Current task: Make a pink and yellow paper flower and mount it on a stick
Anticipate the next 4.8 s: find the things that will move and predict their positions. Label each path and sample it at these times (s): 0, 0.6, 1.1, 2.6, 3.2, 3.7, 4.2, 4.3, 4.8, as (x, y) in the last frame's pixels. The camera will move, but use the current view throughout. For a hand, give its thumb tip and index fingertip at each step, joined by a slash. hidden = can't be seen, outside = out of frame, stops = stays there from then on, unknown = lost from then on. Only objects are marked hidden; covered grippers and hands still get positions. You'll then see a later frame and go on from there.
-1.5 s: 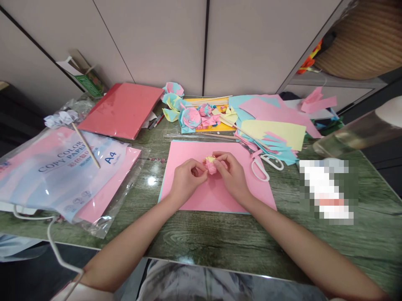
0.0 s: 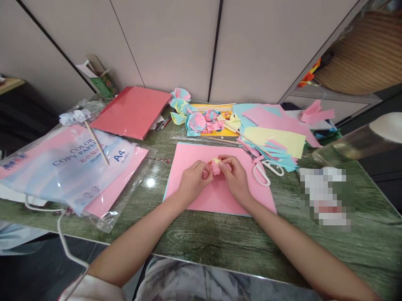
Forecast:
left hand: (209, 173)/(210, 174) (211, 171)/(213, 168) (212, 174)/(213, 172) (210, 175)/(210, 170) (207, 172)/(207, 167) (205, 168)/(201, 163) (207, 170)/(204, 167) (207, 170)/(205, 167) (209, 174)/(209, 170)
right hand: (224, 164)/(222, 165) (225, 163)/(222, 165) (225, 164)/(222, 165) (222, 166)/(219, 166) (219, 169)/(217, 167) (214, 172)/(214, 160) (215, 173)/(215, 165) (215, 174)/(215, 165) (222, 167)/(220, 168)

